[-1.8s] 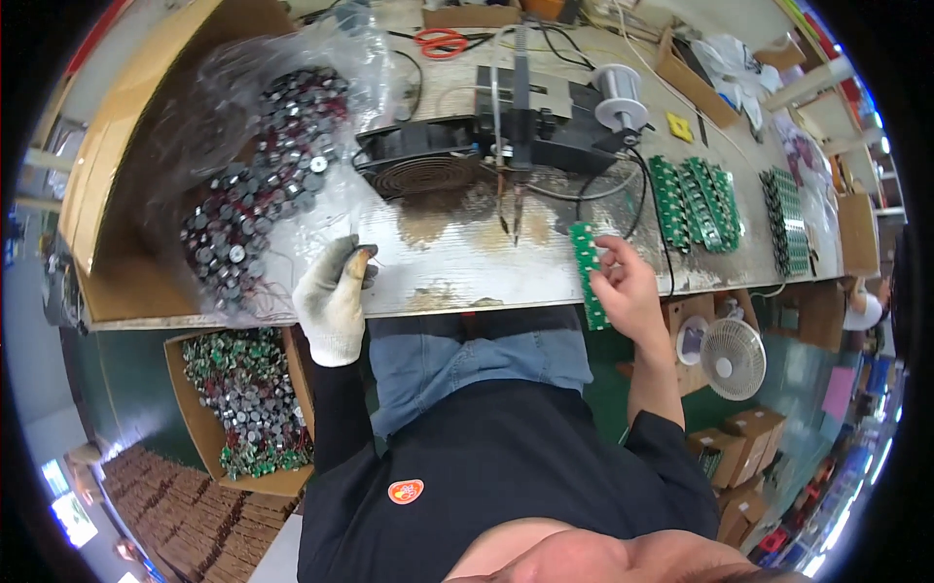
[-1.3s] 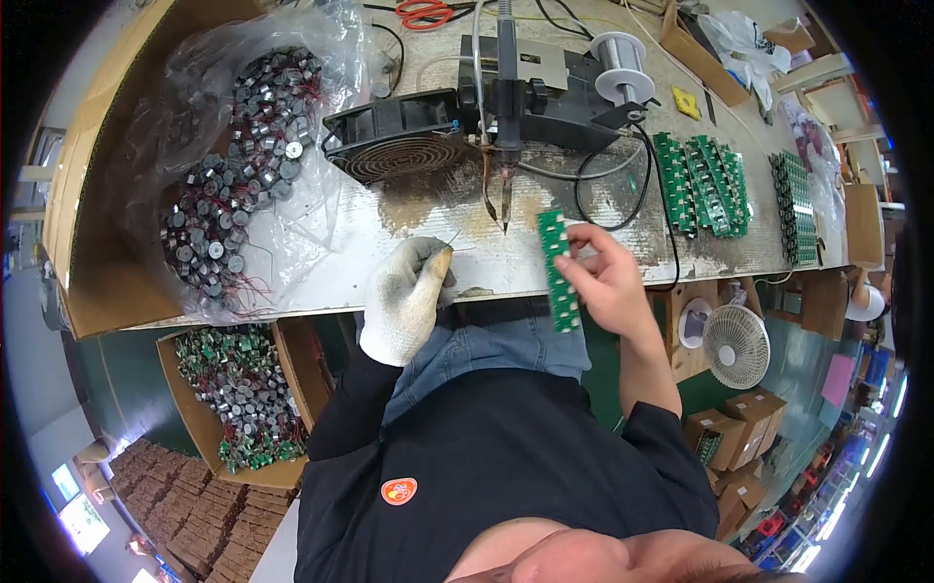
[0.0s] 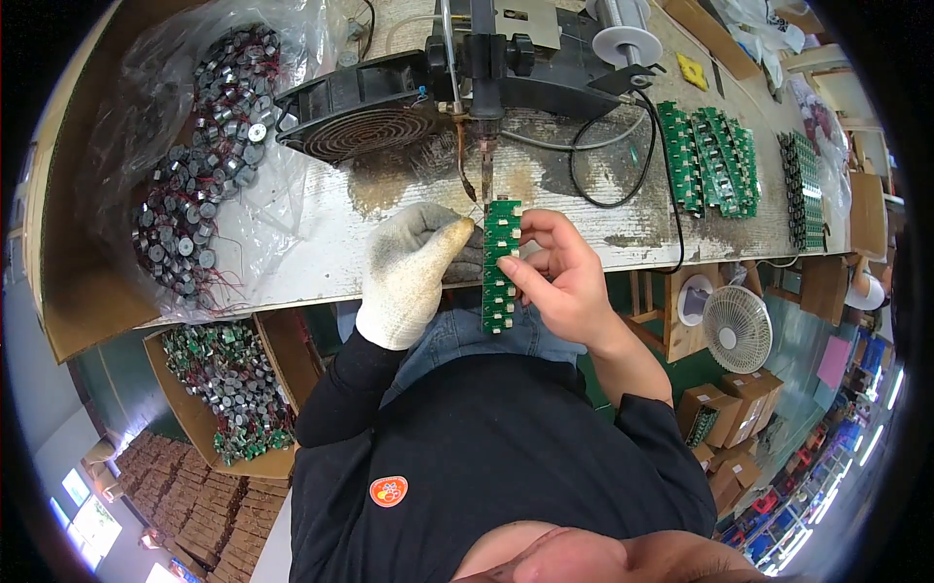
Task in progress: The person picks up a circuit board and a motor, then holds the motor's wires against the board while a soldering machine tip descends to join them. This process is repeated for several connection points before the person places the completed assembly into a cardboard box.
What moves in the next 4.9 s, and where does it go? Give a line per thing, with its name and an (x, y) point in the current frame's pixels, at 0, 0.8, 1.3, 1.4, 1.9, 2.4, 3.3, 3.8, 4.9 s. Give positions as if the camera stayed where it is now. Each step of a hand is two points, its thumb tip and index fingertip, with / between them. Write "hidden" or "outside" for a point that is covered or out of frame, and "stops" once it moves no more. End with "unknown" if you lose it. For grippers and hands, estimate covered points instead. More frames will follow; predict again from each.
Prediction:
green circuit board strip: (501, 267) (501, 273) (503, 273) (501, 273) (519, 259) (506, 261) (502, 275) (502, 273) (552, 211)
left hand: (462, 224)/(466, 226) (468, 231)/(471, 235) (473, 232)/(473, 237) (472, 233)/(472, 237) (451, 239)/(444, 218) (462, 247)/(459, 223) (470, 228)/(472, 232) (471, 222)/(472, 228) (328, 210)/(304, 195)
right hand: (509, 266)/(513, 228) (510, 273)/(514, 235) (510, 271)/(516, 235) (508, 271)/(514, 236) (526, 250)/(531, 213) (514, 253)/(520, 217) (510, 271)/(514, 233) (511, 270)/(514, 231) (565, 204)/(565, 175)

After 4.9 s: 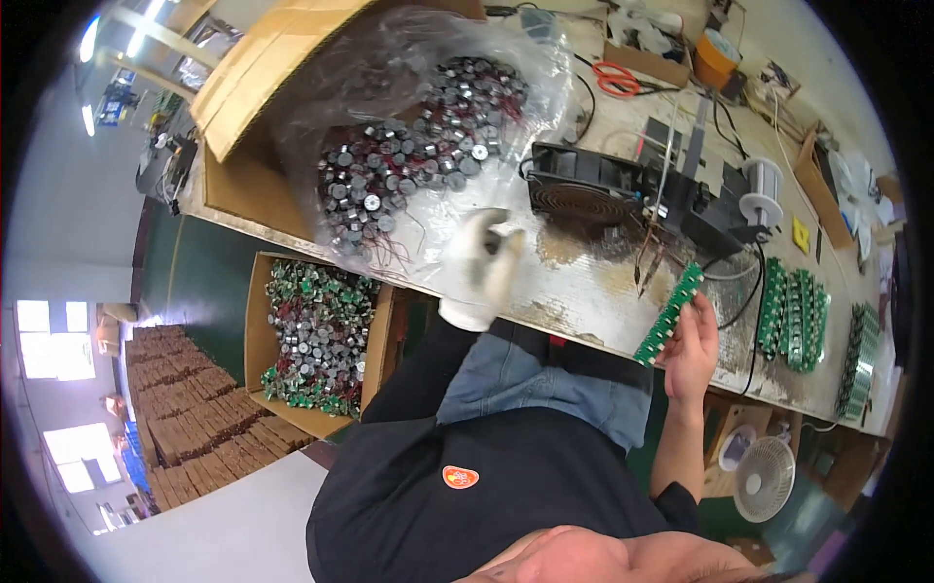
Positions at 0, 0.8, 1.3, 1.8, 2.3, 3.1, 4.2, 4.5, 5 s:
green circuit board strip: (670, 313) (668, 309) (665, 312) (655, 315) (630, 325) stops
small round wired motor: hidden hidden (489, 255) (534, 258) (556, 268) hidden (572, 263) (572, 264) (586, 249)
left hand: (516, 238)/(503, 216) (414, 144)/(415, 147) (471, 221)/(477, 217) (569, 284)/(570, 276) (604, 298)/(603, 298) (611, 288)/(615, 292) (617, 296)/(616, 297) (615, 299)/(613, 302) (600, 297)/(599, 282)
right hand: (681, 311)/(688, 290) (664, 315)/(685, 286) (660, 317)/(684, 285) (650, 326)/(673, 289) (624, 341)/(644, 299) (621, 342)/(648, 295) (620, 347)/(645, 303) (618, 349)/(642, 306) (623, 340)/(648, 298)

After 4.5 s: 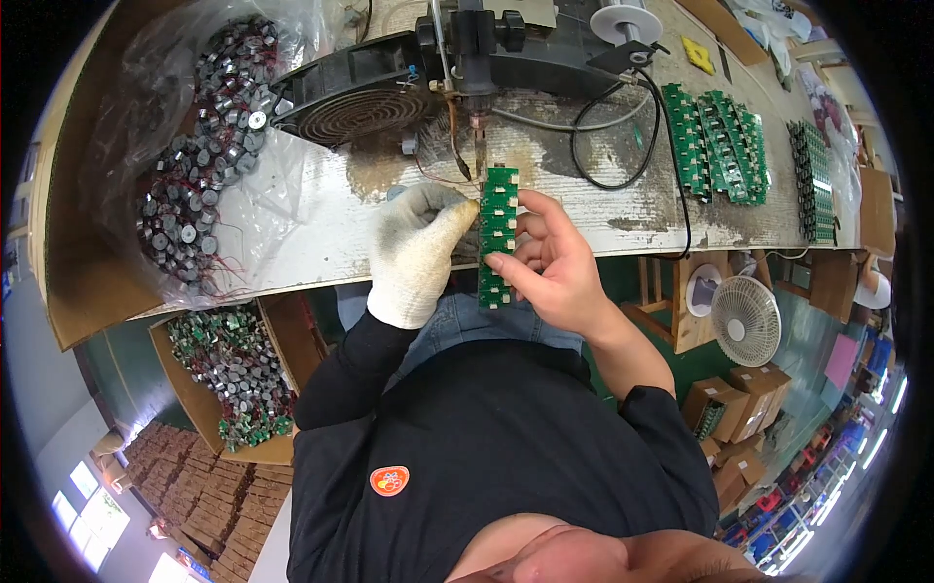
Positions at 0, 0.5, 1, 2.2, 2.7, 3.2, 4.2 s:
green circuit board strip: (499, 238) (500, 227) (529, 195) (523, 198) (506, 207) (501, 214) (499, 213)
small round wired motor: (395, 192) (403, 168) (411, 142) stops
small round wired motor: hidden hidden hidden hidden (367, 215) (393, 208) (390, 204)
left hand: (466, 207)/(469, 211) (447, 212)/(440, 196) (221, 266)/(202, 260) (311, 222)/(306, 207) (439, 223)/(442, 223) (464, 224)/(470, 221) (461, 216)/(462, 224)
right hand: (497, 264)/(509, 199) (501, 249)/(515, 186) (526, 210)/(545, 157) (516, 216)/(538, 157) (509, 242)/(526, 168) (505, 250)/(519, 176) (504, 255)/(517, 173)

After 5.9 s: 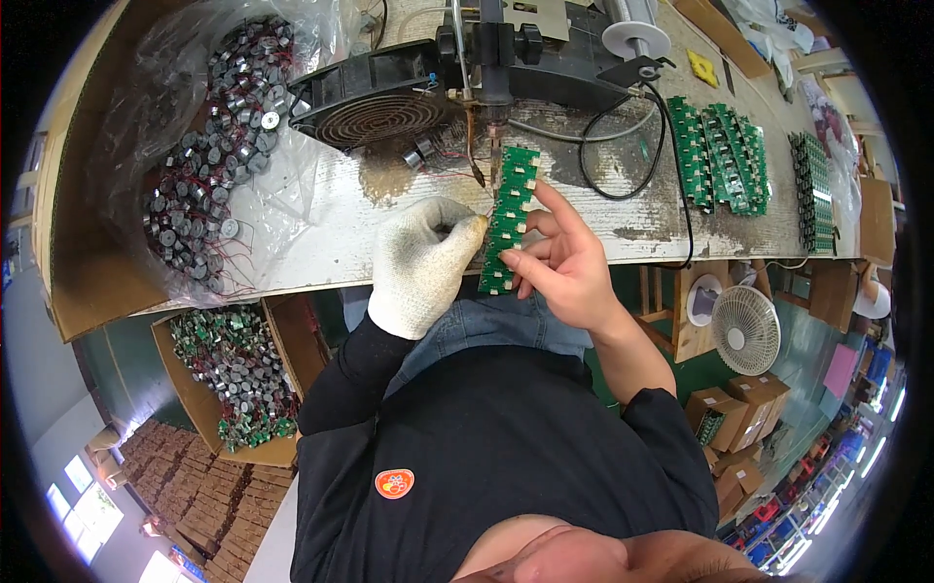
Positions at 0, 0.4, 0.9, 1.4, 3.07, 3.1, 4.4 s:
green circuit board strip: (511, 220) (510, 223) (509, 222) (509, 223) (517, 192) (519, 193) (512, 197)
left hand: (478, 221)/(474, 228) (477, 220)/(475, 224) (475, 217)/(473, 222) (479, 222)/(472, 214) (394, 228)/(397, 224) (412, 227)/(413, 225) (469, 218)/(472, 226)
right hand: (512, 259)/(527, 182) (512, 264)/(529, 183) (512, 261)/(527, 184) (511, 260)/(526, 187) (514, 249)/(540, 165) (515, 250)/(539, 167) (511, 259)/(528, 176)

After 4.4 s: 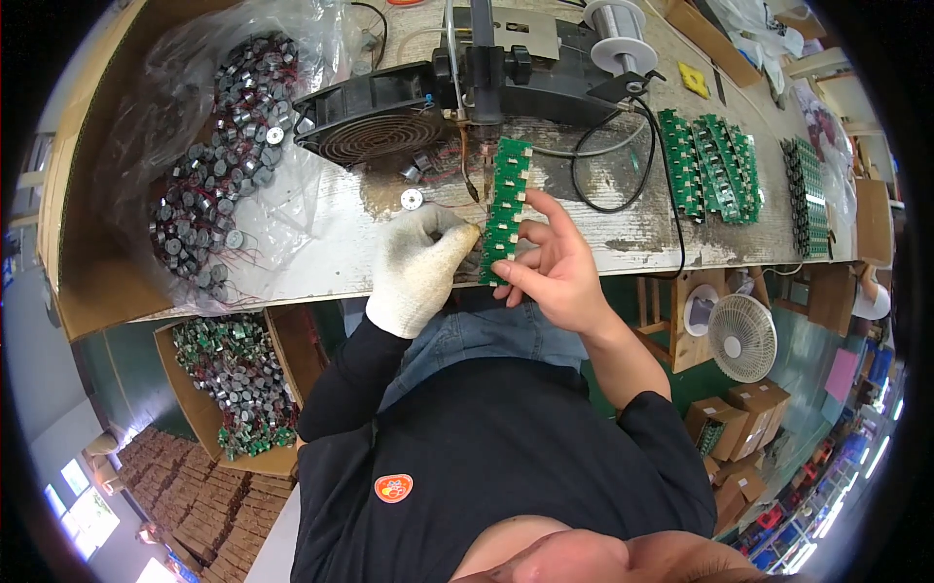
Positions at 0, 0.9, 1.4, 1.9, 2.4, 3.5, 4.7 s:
green circuit board strip: (506, 211) (506, 215) (506, 217) (527, 205) (523, 199) (520, 201) (508, 197)
left hand: (465, 231)/(468, 239) (467, 221)/(471, 235) (467, 221)/(473, 234) (372, 263)/(343, 227) (222, 295)/(209, 290) (280, 267)/(274, 260) (476, 232)/(476, 237)

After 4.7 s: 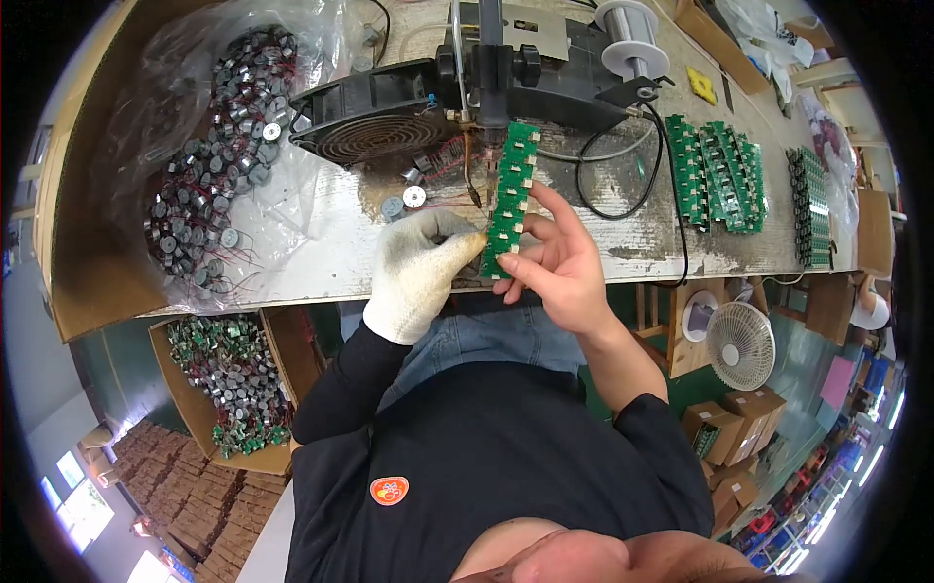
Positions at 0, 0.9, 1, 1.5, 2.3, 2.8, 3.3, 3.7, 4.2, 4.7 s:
green circuit board strip: (511, 201) (512, 202) (512, 203) (512, 202) (532, 194) (527, 191) (523, 191) (521, 194) stops
small round wired motor: hidden hidden hidden hidden hidden hidden (268, 278) (326, 250) hidden hidden
left hand: (478, 236)/(477, 241) (477, 237)/(477, 241) (477, 237)/(477, 241) (477, 237)/(478, 241) (278, 270)/(265, 256) (248, 284)/(244, 279) (310, 274)/(313, 265) (371, 253)/(380, 245) (448, 247)/(449, 246) (466, 246)/(464, 246)

